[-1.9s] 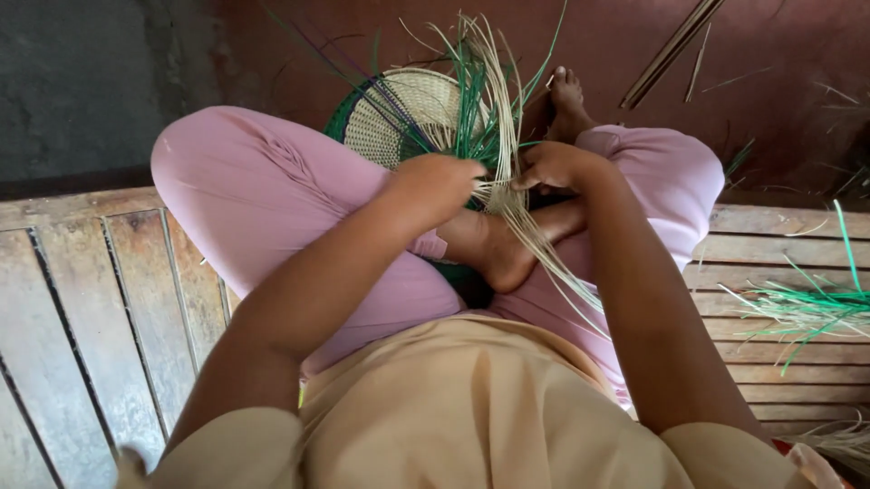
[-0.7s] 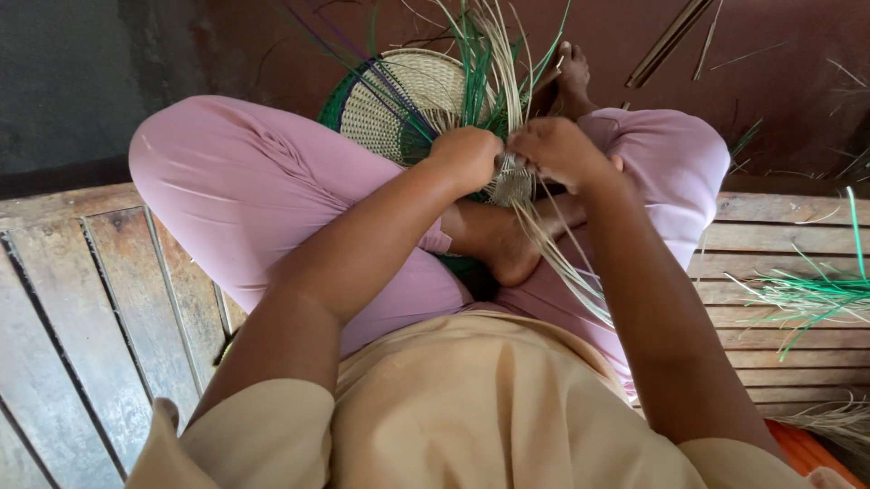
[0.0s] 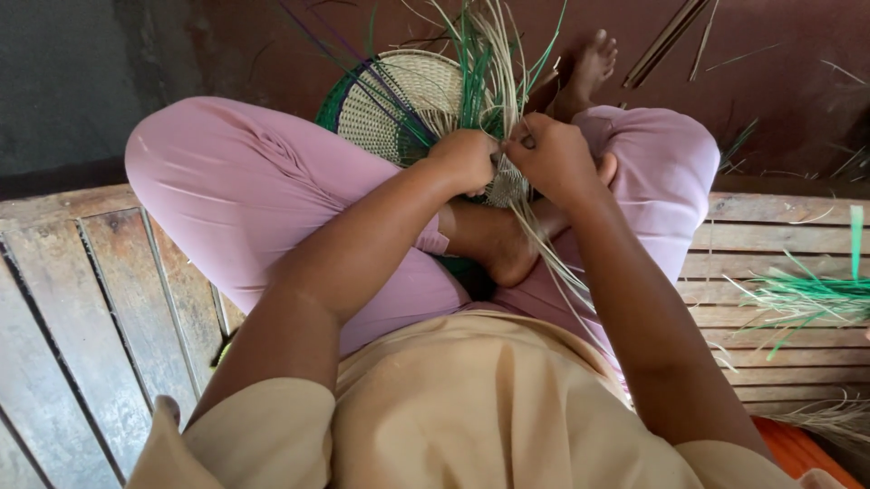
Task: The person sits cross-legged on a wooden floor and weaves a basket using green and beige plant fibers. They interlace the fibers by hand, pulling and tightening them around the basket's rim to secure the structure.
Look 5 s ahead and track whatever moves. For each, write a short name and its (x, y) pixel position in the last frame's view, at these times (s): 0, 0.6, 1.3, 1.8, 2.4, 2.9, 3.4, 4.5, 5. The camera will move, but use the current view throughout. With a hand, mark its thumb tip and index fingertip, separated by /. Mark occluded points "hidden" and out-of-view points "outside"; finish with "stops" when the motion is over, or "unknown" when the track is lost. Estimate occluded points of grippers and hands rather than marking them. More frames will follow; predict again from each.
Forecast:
bunch of beige fibers: (537, 234) (547, 233) (570, 245) (566, 244) (559, 152) (536, 193) (574, 106) (538, 197) (552, 150)
right hand: (510, 139)/(518, 136) (503, 175)/(510, 167) (530, 147)/(520, 141) (527, 191)/(531, 164) (518, 185)/(532, 161) (499, 177)/(522, 173) (507, 126)/(518, 119) (608, 146)/(564, 157) (517, 141)/(519, 121)

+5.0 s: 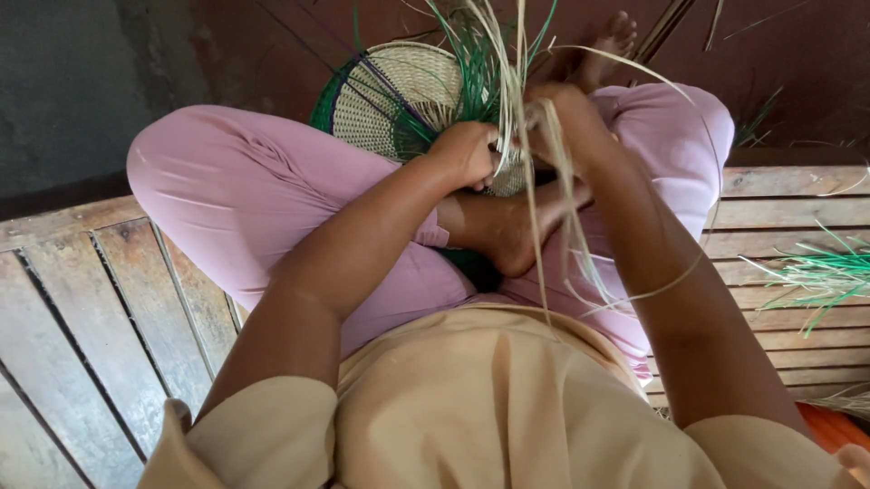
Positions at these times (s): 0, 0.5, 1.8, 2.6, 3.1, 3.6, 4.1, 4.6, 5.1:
bunch of beige fibers: (555, 143) (537, 178) (563, 133) (561, 130) (553, 130) (562, 141) (552, 133) (567, 135) (583, 132)
left hand: (494, 157)/(503, 161) (498, 152)/(502, 160) (493, 150)/(491, 147) (489, 161)/(490, 158) (498, 157)/(488, 152) (501, 158)/(489, 166) (493, 165)/(496, 174) (478, 164)/(494, 154) (505, 154)/(500, 155)
right hand: (519, 135)/(519, 115) (503, 153)/(521, 157) (500, 140)/(535, 152) (506, 110)/(512, 109) (505, 119)/(510, 114) (522, 138)/(526, 130) (514, 110)/(517, 99) (513, 150)/(521, 134) (511, 153)/(517, 149)

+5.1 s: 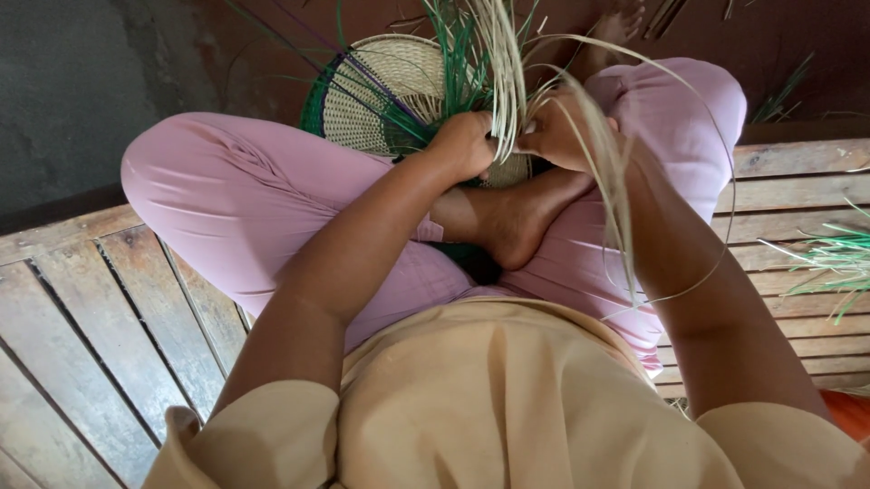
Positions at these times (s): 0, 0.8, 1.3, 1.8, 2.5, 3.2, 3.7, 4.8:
bunch of beige fibers: (587, 115) (578, 119) (555, 108) (572, 111) (570, 115) (592, 118) (578, 110) (579, 118)
left hand: (507, 143)/(503, 144) (509, 153)/(495, 156) (509, 150)/(499, 157) (503, 151)/(493, 156) (501, 150)/(497, 149) (507, 143)/(500, 151) (492, 154)/(503, 157) (482, 161)/(490, 159)
right hand: (512, 142)/(519, 138) (516, 142)/(544, 147) (480, 133)/(506, 135) (493, 150)/(511, 148) (503, 152)/(510, 145) (514, 161)/(514, 151) (514, 134)/(528, 137) (511, 136)/(529, 139)

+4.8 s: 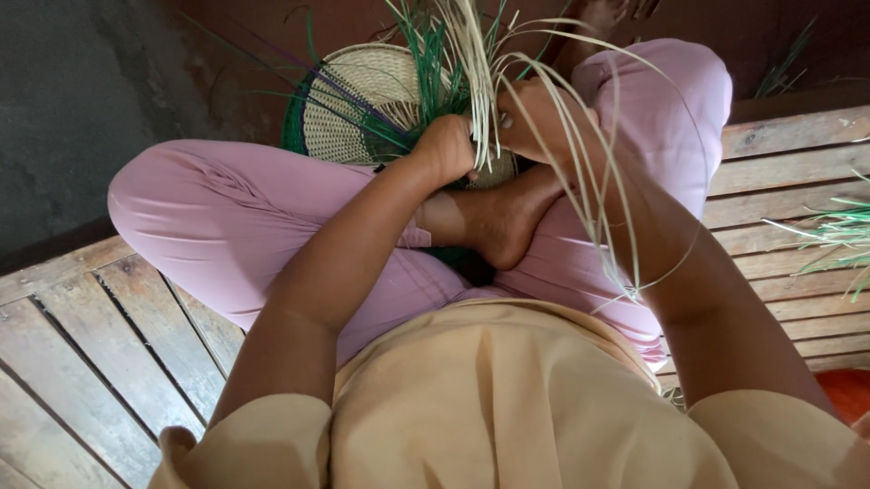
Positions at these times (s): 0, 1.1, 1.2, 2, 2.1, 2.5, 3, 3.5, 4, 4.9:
bunch of beige fibers: (564, 106) (569, 107) (567, 107) (595, 103) (593, 104) (589, 107) (584, 100) (594, 106) (591, 107) (607, 105)
left hand: (471, 157)/(480, 154) (490, 147)/(484, 147) (486, 151)/(483, 149) (484, 148)/(498, 144) (483, 148)/(498, 143) (483, 145)/(493, 148) (474, 168)/(482, 165) (494, 140)/(511, 134) stops
right hand: (496, 130)/(515, 131) (506, 114)/(503, 116) (506, 113)/(502, 114) (511, 129)/(520, 116) (510, 128)/(513, 120) (508, 156)/(504, 146) (516, 91)/(512, 90) (516, 126)/(520, 119) (519, 131)/(517, 134) (520, 127)/(517, 117)

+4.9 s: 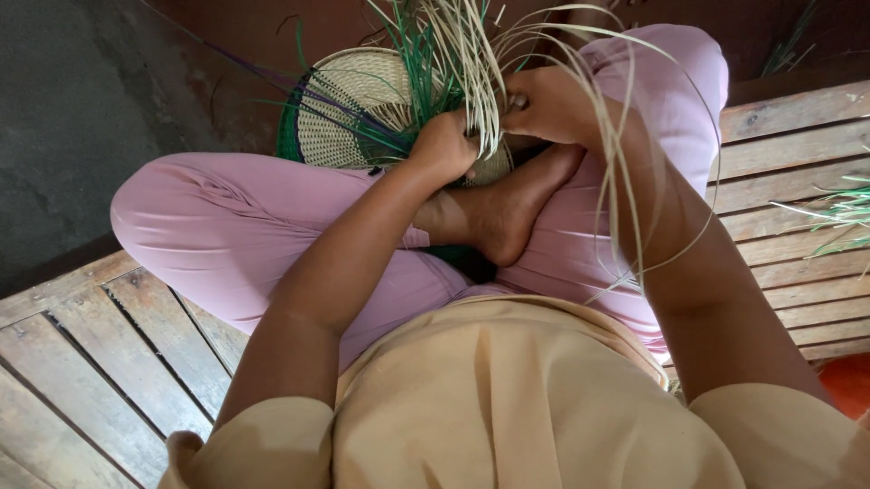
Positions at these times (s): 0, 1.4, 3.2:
partly woven green and beige basket: (394, 115) (397, 115) (392, 152)
bunch of beige fibers: (593, 95) (591, 107) (657, 60)
left hand: (487, 137)/(493, 132) (475, 142)/(492, 132) outside
right hand: (507, 122)/(503, 112) (504, 132)/(513, 122) (647, 6)/outside

